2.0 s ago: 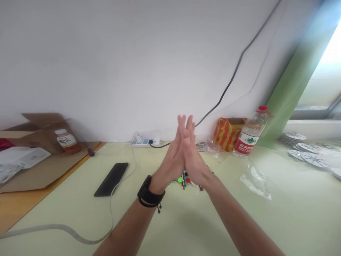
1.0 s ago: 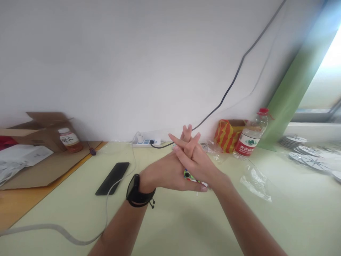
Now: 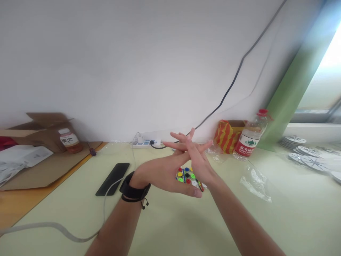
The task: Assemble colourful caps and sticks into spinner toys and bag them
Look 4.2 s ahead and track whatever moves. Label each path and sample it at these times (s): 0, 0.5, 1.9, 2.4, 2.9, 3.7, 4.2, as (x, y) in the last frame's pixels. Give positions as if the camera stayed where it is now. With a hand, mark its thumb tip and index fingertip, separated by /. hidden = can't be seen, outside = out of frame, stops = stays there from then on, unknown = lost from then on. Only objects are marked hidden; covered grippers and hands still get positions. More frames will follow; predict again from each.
left hand: (202, 201)/(209, 143) (205, 186)/(204, 156) (204, 177)/(205, 165) (205, 183)/(206, 166) (206, 178)/(206, 180) (198, 225)/(196, 232) (197, 225)/(195, 231)
right hand: (186, 136)/(165, 144) (178, 140)/(181, 126) unknown

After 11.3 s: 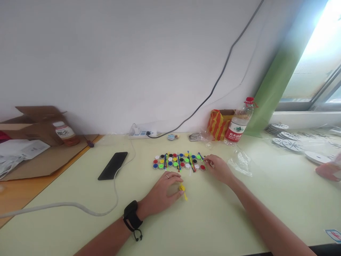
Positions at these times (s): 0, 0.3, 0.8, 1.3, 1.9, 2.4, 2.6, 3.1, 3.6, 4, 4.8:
yellow cap: (182, 188) (181, 187) (182, 187) (181, 187) (181, 187) (185, 180) stops
yellow stick: (185, 194) (185, 193) (187, 193) (186, 193) (186, 192) (181, 183) stops
white cap: (197, 167) (197, 167) (197, 167) (197, 167) (197, 167) (200, 163) (188, 171) (177, 176) (178, 176) (179, 178) (180, 184)
white stick: hidden hidden hidden hidden hidden hidden (186, 170) (187, 167) (185, 174) (178, 180) (182, 183)
left hand: (182, 192)/(185, 185) (181, 192)/(183, 187) (181, 196)/(183, 195) (181, 196)/(186, 188) (180, 196)/(185, 190) (182, 204)/(187, 191) (182, 190)/(183, 177) (180, 180)/(179, 175) (182, 182)/(181, 174) (182, 181)/(183, 176) (181, 187)/(180, 186)
right hand: (207, 164)/(204, 164) (207, 164)/(201, 163) (206, 164)/(201, 166) (207, 163)/(206, 166) (202, 163)/(199, 163) (198, 164)/(198, 166) (190, 173)/(189, 174) (192, 170)/(184, 169) (187, 174)/(181, 175) (185, 180)/(180, 178) (185, 180)/(184, 180)

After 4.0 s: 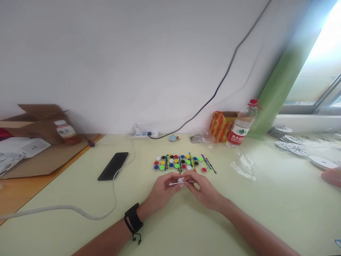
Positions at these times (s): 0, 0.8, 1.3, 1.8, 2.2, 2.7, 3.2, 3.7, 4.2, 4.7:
white cap: (181, 181) (181, 187) (181, 183) (179, 179) (179, 179) (180, 180) (179, 182) (180, 179) (176, 174) (181, 178)
white stick: (180, 183) (184, 186) (183, 185) (182, 179) (181, 180) (182, 180) (181, 183) (181, 179) (177, 174) (183, 178)
left hand: (184, 184)/(185, 179) (182, 190)/(182, 189) (182, 185)/(181, 183) (180, 182)/(179, 177) (179, 179)/(179, 175) (180, 181)/(181, 177) (180, 181)/(180, 179) (179, 179)/(179, 176) (174, 176)/(173, 173) (180, 180)/(180, 176)
right hand: (187, 183)/(181, 181) (187, 183)/(186, 182) (190, 177)/(187, 168) (190, 182)/(191, 190) (190, 180)/(189, 182) (187, 188)/(181, 179) (189, 187)/(185, 183) (189, 184)/(191, 187) (193, 186)/(191, 189) (189, 186)/(186, 178)

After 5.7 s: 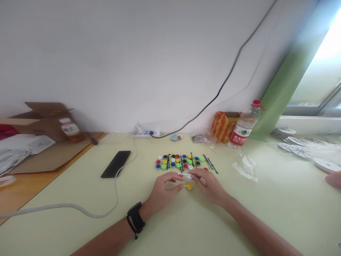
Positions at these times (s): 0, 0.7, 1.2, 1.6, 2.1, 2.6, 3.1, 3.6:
yellow cap: (189, 187) (189, 186) hidden hidden hidden (220, 164) (220, 164) hidden
yellow stick: (185, 186) (185, 185) hidden hidden hidden (218, 159) (218, 159) hidden
white cap: (188, 176) hidden hidden hidden hidden (217, 158) (217, 158) hidden
white stick: (186, 175) hidden hidden hidden hidden (216, 156) (216, 156) hidden
red stick: hidden hidden (196, 168) (196, 168) (196, 168) (196, 168) (197, 169) (200, 158)
right hand: (193, 177)/(187, 176) (190, 188)/(187, 189) (215, 158)/(214, 158) (220, 163)/(217, 160) (206, 166)/(203, 165) (197, 171)/(194, 171) (197, 166)/(197, 170) (205, 157)/(204, 161)

